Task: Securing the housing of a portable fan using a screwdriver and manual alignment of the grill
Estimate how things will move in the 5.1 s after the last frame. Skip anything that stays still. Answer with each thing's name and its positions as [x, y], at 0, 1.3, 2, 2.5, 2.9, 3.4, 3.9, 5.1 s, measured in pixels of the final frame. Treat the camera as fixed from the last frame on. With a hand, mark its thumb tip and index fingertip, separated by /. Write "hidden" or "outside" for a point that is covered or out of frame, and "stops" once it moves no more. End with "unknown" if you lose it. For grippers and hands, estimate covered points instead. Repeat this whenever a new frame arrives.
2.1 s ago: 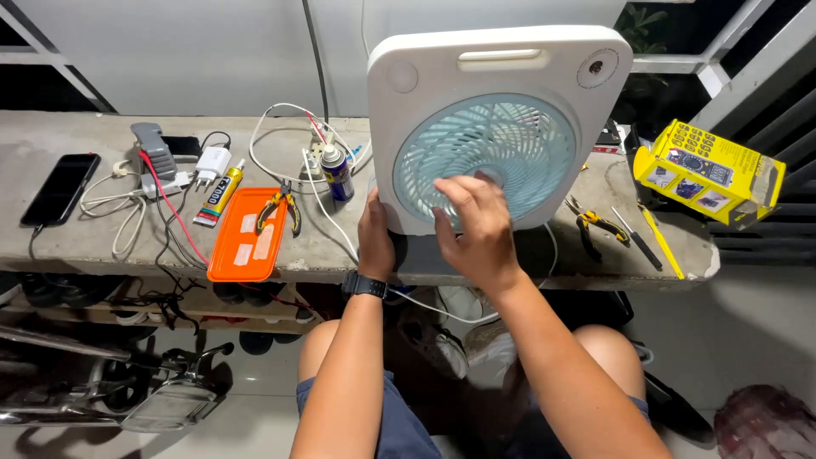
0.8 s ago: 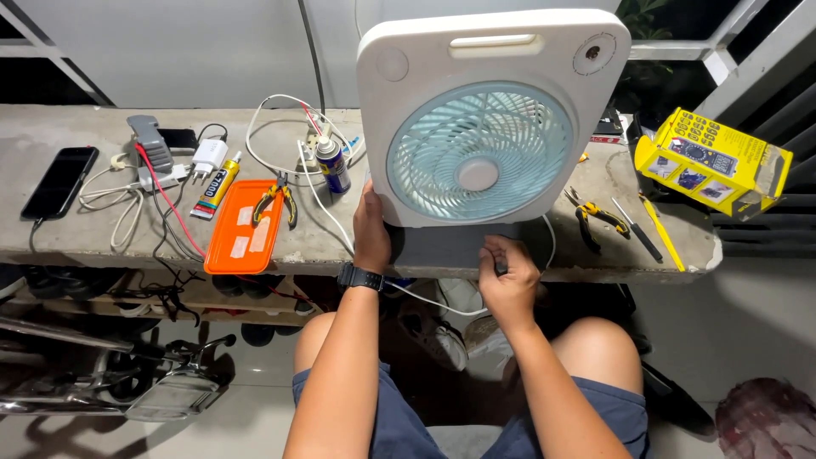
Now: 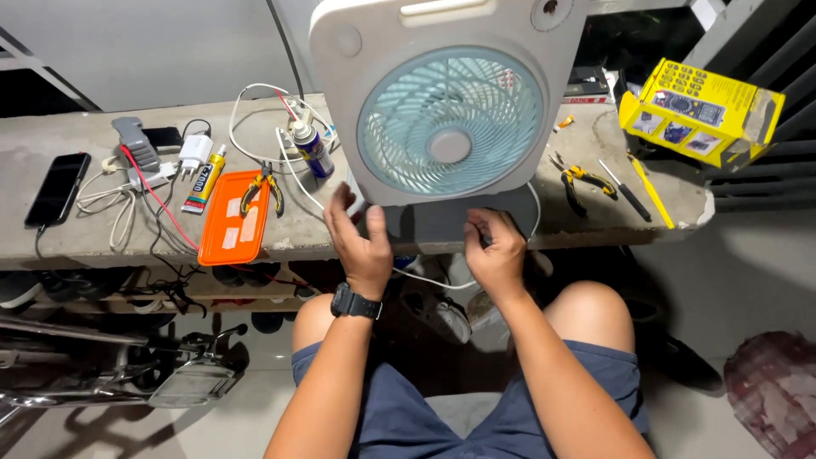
left hand: [374, 209]/[344, 184] [416, 237]/[419, 227] [417, 236]/[417, 220] [408, 210]/[360, 173] [410, 205]/[349, 165] [418, 200]/[356, 160] [418, 203]/[359, 164] [390, 209]/[350, 187]
right hand: [471, 224]/[470, 215] [469, 225]/[469, 217] [469, 225]/[470, 213] [491, 178]/[522, 140] [492, 169]/[521, 129] [493, 170]/[519, 129] [484, 175]/[507, 136] [473, 219]/[469, 214]

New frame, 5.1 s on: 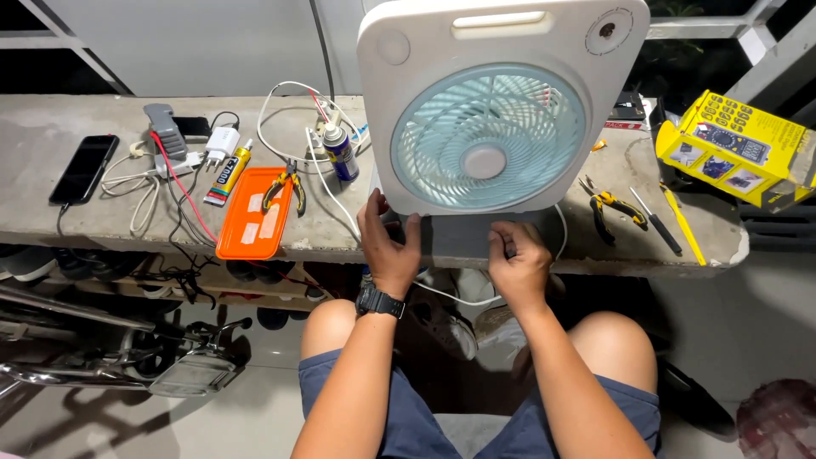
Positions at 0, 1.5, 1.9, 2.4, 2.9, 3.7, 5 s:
left hand: [413, 217]/[375, 192] [414, 220]/[378, 193] [414, 221]/[377, 193] [414, 220]/[377, 194] [404, 208]/[358, 161] [426, 200]/[372, 150] [411, 193]/[369, 152]
right hand: [496, 235]/[494, 229] [487, 193]/[514, 169] [498, 224]/[501, 217] [494, 232]/[496, 226] [542, 173]/[567, 153] [541, 161]/[552, 143] [540, 162]/[551, 139]

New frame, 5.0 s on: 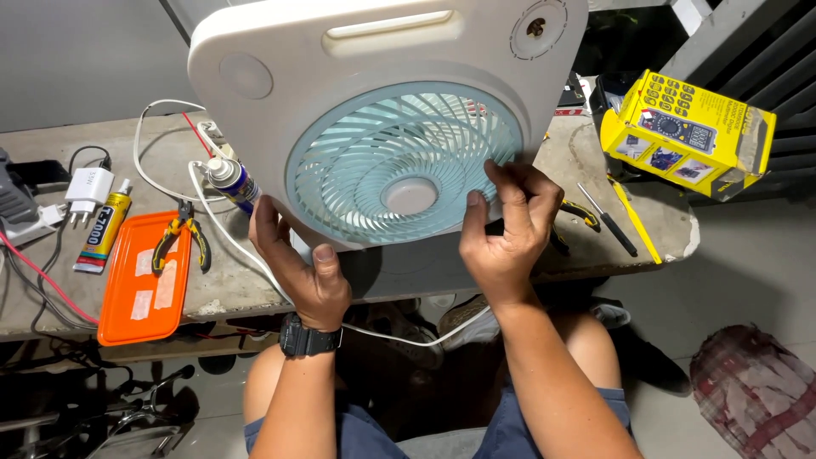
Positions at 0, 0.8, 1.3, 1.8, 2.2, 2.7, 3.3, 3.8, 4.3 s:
left hand: [323, 248]/[261, 199] [326, 249]/[260, 201] [328, 259]/[264, 215] [340, 310]/[269, 248] [351, 348]/[280, 263] [348, 348]/[275, 262] [351, 341]/[280, 257] [349, 342]/[277, 258] [359, 322]/[279, 253]
right hand: [476, 188]/[484, 163] [485, 196]/[490, 177] [489, 205]/[502, 183] [477, 229]/[555, 189] [472, 244]/[552, 206] [513, 261]/[581, 207] [508, 263]/[573, 207] [506, 264]/[563, 207] [467, 277]/[528, 211]

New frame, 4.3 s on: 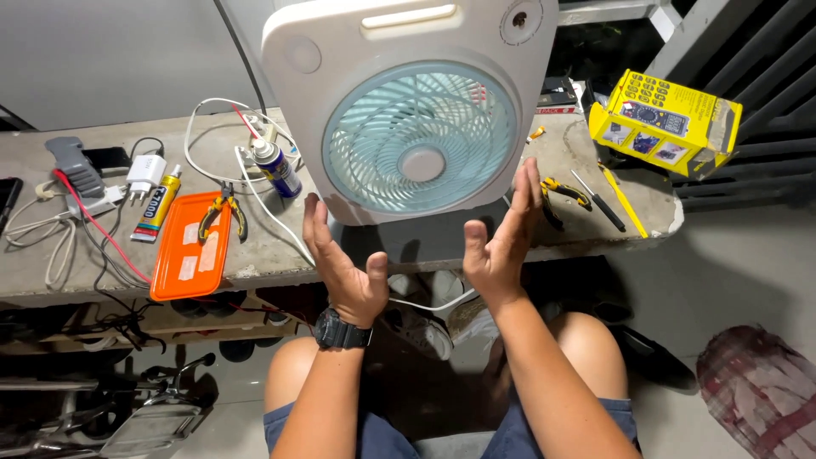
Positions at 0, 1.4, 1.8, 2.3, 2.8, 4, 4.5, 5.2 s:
yellow and black long-nose pliers: [551, 186] [551, 186] [551, 186] [551, 186] [551, 186] [545, 185] [558, 85] [532, 69]
left hand: [381, 257]/[317, 202] [324, 251]/[332, 261] [333, 249]/[341, 261] [340, 249]/[344, 258] [332, 252]/[320, 237] [509, 124]/[516, 86] outside outside
right hand: [471, 223]/[522, 168] [470, 241]/[464, 251] [480, 239]/[485, 251] [487, 236]/[490, 233] [481, 242]/[482, 237] [533, 198]/[553, 181] [530, 113]/[556, 67] [502, 95]/[537, 63]

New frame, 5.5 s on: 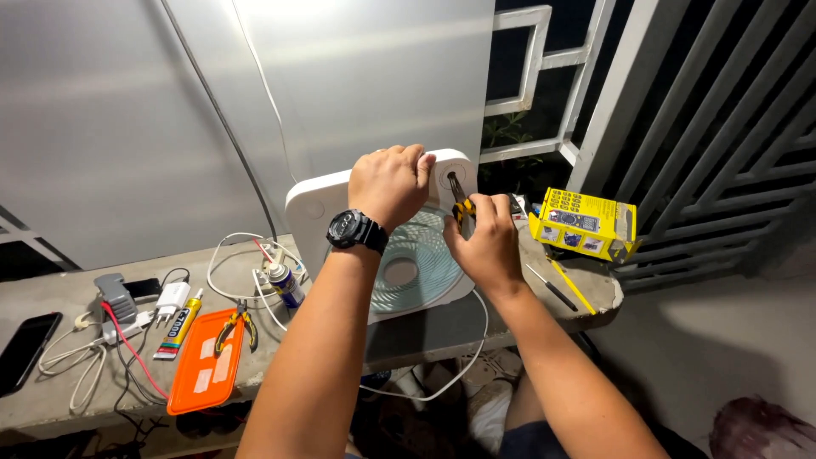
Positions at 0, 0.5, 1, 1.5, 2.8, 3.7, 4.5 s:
yellow and black long-nose pliers: [463, 205] [454, 209] [482, 184] [478, 152] [482, 159] [500, 167] [482, 169]
left hand: [428, 160]/[419, 157] [430, 160]/[418, 161] [431, 160]/[418, 165] [426, 164]/[418, 160] [426, 160]/[418, 155] [429, 158]/[421, 147] [432, 155]/[419, 140]
right hand: [450, 220]/[470, 199] [437, 220]/[464, 203] [488, 195]/[479, 168] [491, 143]/[465, 143] [485, 153]/[475, 150] [512, 173]/[502, 152] [487, 170]/[477, 159]

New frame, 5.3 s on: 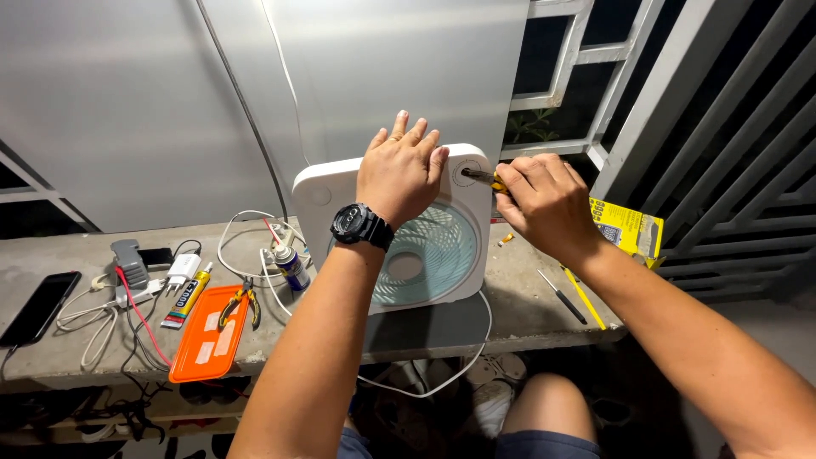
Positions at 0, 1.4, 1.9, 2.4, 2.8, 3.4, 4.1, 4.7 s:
yellow and black long-nose pliers: [498, 182] [507, 207] [520, 206] [502, 193] [502, 175] [496, 160] [491, 154] [514, 213]
right hand: [499, 187]/[500, 169] [499, 214]/[513, 205] [531, 205]/[505, 203] [498, 212]/[509, 181] [508, 184]/[504, 160] [507, 161]/[495, 153] [494, 140]/[483, 144] [507, 229]/[524, 199]

